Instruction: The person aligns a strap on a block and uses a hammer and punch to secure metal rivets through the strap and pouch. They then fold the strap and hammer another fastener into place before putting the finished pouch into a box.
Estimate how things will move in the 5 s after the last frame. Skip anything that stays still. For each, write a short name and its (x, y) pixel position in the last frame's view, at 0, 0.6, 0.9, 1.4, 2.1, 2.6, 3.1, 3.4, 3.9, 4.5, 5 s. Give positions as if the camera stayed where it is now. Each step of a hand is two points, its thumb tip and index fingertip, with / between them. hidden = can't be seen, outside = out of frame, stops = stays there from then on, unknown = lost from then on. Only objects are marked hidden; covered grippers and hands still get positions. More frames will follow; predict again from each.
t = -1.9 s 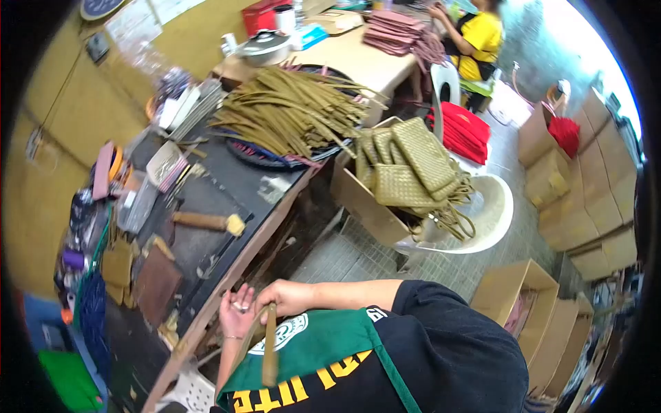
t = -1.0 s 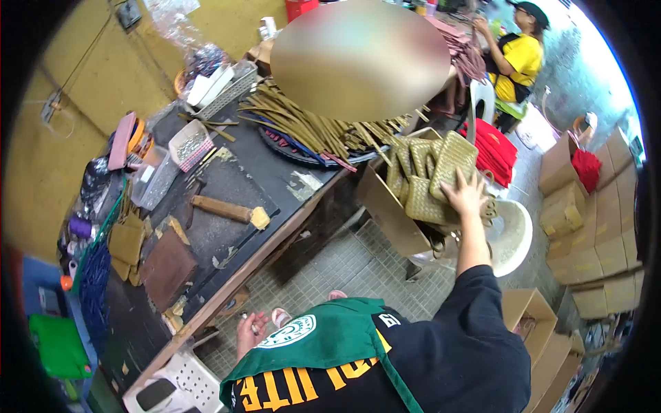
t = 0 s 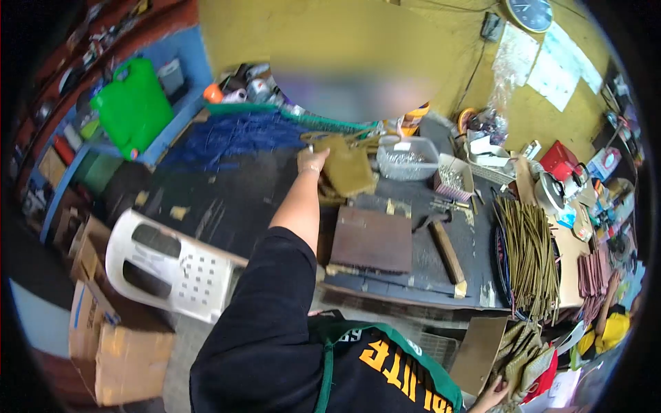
metal rivet punch: (311, 151) (346, 119) (295, 166) (300, 213) (335, 220) (354, 226) (323, 234) (330, 232) (333, 223) (336, 227) (331, 218)
olive woven pouch with strap: (346, 165) (369, 135) (339, 182) (326, 224) (332, 255) (330, 252) (251, 227) (278, 262) (307, 251) (291, 260) (288, 255)
left hand: (329, 150)/(311, 152) (361, 125)/(351, 123) (324, 176)/(303, 170) (315, 221)/(300, 218) (346, 234)/(349, 223) (359, 236)/(342, 227) (313, 233)/(312, 233) (330, 254)/(321, 239) (340, 239)/(340, 230) (331, 242)/(329, 231) (335, 238)/(325, 229)
right hand: (500, 374)/(514, 375) (441, 266)/(457, 241) (371, 211)/(377, 190) (379, 236)/(375, 231) (379, 238)/(376, 229) (382, 241)/(376, 229) (354, 242)/(345, 232) (370, 249)/(358, 237) (370, 246)/(358, 236) (368, 250)/(356, 235) (362, 249)/(352, 235)

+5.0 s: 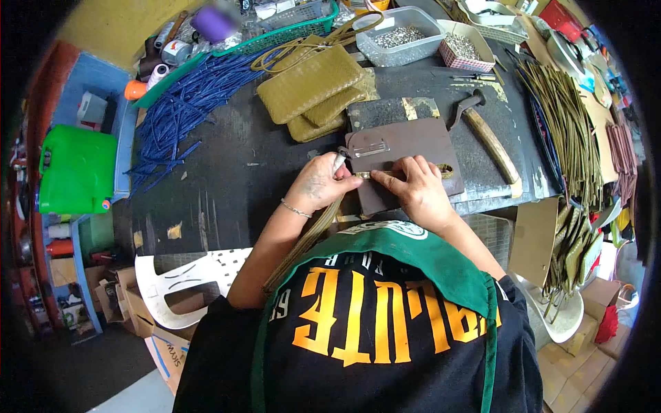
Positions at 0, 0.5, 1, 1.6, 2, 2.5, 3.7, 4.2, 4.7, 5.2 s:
wooden-handled hammer: (489, 139) (489, 139) (489, 139) (489, 139) (489, 139) (489, 139) (483, 130) (497, 129) (418, 174) (573, 94)
metal rivet punch: (340, 160) (355, 158) (351, 165) (364, 171) (353, 146) (367, 163) (366, 159) (368, 160) (365, 169) (372, 164)
olive woven pouch with strap: (310, 237) (314, 229) (315, 231) (318, 229) (317, 230) (331, 219) (332, 219) (319, 240) stops
left hand: (357, 185)/(339, 178) (339, 179)/(338, 169) (362, 181)/(359, 161) (358, 179)/(360, 170) (363, 156)/(367, 151) (382, 176)/(375, 167) (380, 175)/(375, 168) (382, 174)/(375, 168) (384, 176)/(382, 170) (382, 179)/(377, 161)
right hand: (399, 189)/(378, 174) (393, 192)/(371, 177) (406, 183)/(386, 172) (402, 174)/(383, 168) (405, 177)/(384, 167) (404, 181)/(384, 169) (481, 154)/(492, 133) (494, 124)/(491, 123) (425, 203)/(434, 172) (555, 148)/(550, 118)

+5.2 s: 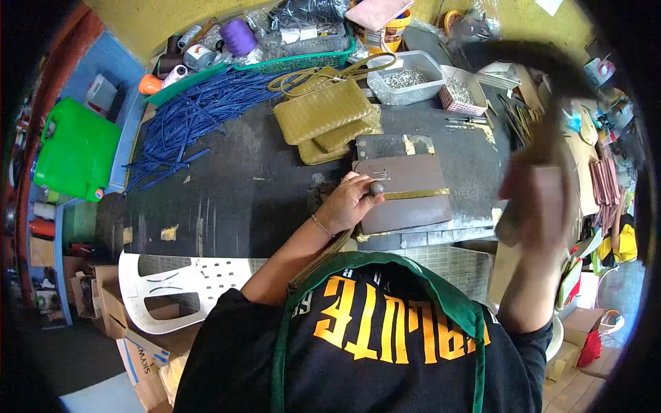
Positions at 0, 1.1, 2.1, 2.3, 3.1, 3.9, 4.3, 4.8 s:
wooden-handled hammer: (542, 134) (416, 192) (475, 178) stops
metal rivet punch: (375, 189) (368, 191) (344, 198) (355, 208) (486, 269) (490, 273) (485, 269) (482, 273)
olive woven pouch with strap: (324, 256) (328, 254) (326, 270) (336, 274) (473, 312) (466, 328) (452, 326) (445, 332)
left hand: (383, 202)/(379, 187) (382, 194)/(380, 188) (369, 209)/(356, 214) (376, 219)/(360, 225) (493, 278)/(489, 281) (495, 282)/(492, 286) (489, 275)/(486, 271) (487, 278)/(483, 275)
right hand: (525, 171)/(523, 152) (426, 214)/(437, 195) (390, 225)/(379, 220) (408, 213)/(397, 216) (508, 259)/(500, 257) (507, 270)/(501, 265) (503, 264)/(497, 252) (500, 259)/(493, 254)

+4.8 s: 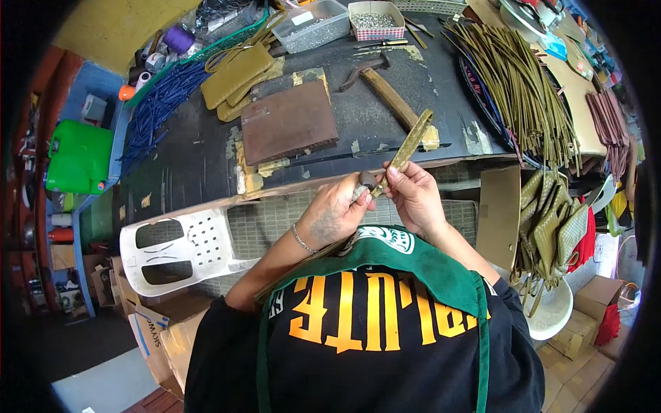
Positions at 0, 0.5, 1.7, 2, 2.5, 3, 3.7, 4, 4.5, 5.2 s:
metal rivet punch: (362, 188) (348, 185) (350, 203) (358, 204) (367, 204) (368, 201) (391, 219) (387, 210) (357, 165) (172, 131)
olive woven pouch with strap: (313, 260) (335, 256) (351, 267) (352, 269) (356, 270) (359, 268) (341, 283) (345, 278) (416, 254) hidden
left hand: (370, 194)/(368, 192) (369, 197)/(359, 199) (377, 206)/(364, 217) (380, 208)/(369, 219) (388, 210)/(378, 220) (391, 208)/(382, 216) (398, 219)/(395, 217) (394, 222)/(393, 217) (359, 151)/(358, 150) (186, 120)/(186, 126)
right hand: (394, 170)/(384, 164) (420, 173)/(400, 175) (407, 200)/(414, 200) (400, 208)/(388, 198) (409, 204)/(393, 196) (412, 204)/(401, 199) (406, 207)/(399, 209) (410, 206)/(402, 205) (457, 221)/(458, 214) (530, 158)/(530, 157)

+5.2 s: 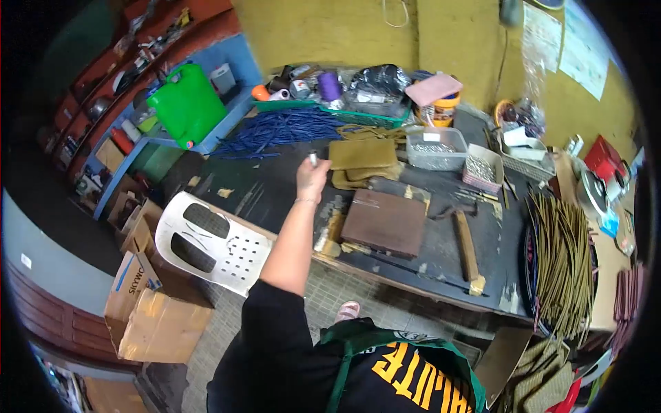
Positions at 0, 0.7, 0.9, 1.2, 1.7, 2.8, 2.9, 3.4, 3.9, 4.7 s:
metal rivet punch: (313, 160) (323, 140) (303, 129) (241, 143) (224, 179) (347, 199) (348, 198) (354, 206) stops
olive woven pouch with strap: (362, 154) (360, 144) (341, 132) (312, 154) (296, 193) (306, 238) (306, 236) (306, 233) (304, 235) (315, 237)
left hand: (330, 161)/(325, 165) (338, 142)/(326, 144) (322, 133)/(312, 132) (272, 143)/(253, 150) (254, 179)/(234, 182) (346, 217)/(340, 208) (350, 212)/(345, 202) (354, 212)/(355, 203) stops
right hand: (548, 324)/(548, 324) (502, 363)/(506, 365) (448, 230)/(457, 215) (367, 159)/(375, 127) (367, 206)/(368, 200) (387, 219)/(375, 209) (388, 220)/(377, 209) (375, 212)/(371, 201) (369, 217)/(367, 208) (378, 217)/(375, 209)

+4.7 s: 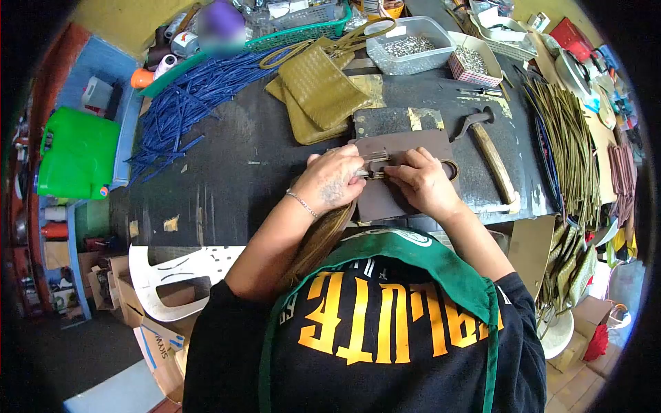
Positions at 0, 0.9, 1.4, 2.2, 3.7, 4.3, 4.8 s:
olive woven pouch with strap: (322, 237) (319, 241) (319, 241) (308, 244) stops
left hand: (363, 182)/(352, 174) (363, 185)/(362, 173) (358, 188)/(364, 176) (365, 192)/(363, 178) (381, 191)/(376, 182) (379, 190)/(377, 182) (377, 186)/(377, 182)
right hand: (398, 181)/(391, 173) (378, 189)/(373, 177) (387, 189)/(380, 177) (385, 185)/(391, 172) (408, 188)/(389, 181) (414, 189)/(406, 177) (425, 190)/(418, 180)

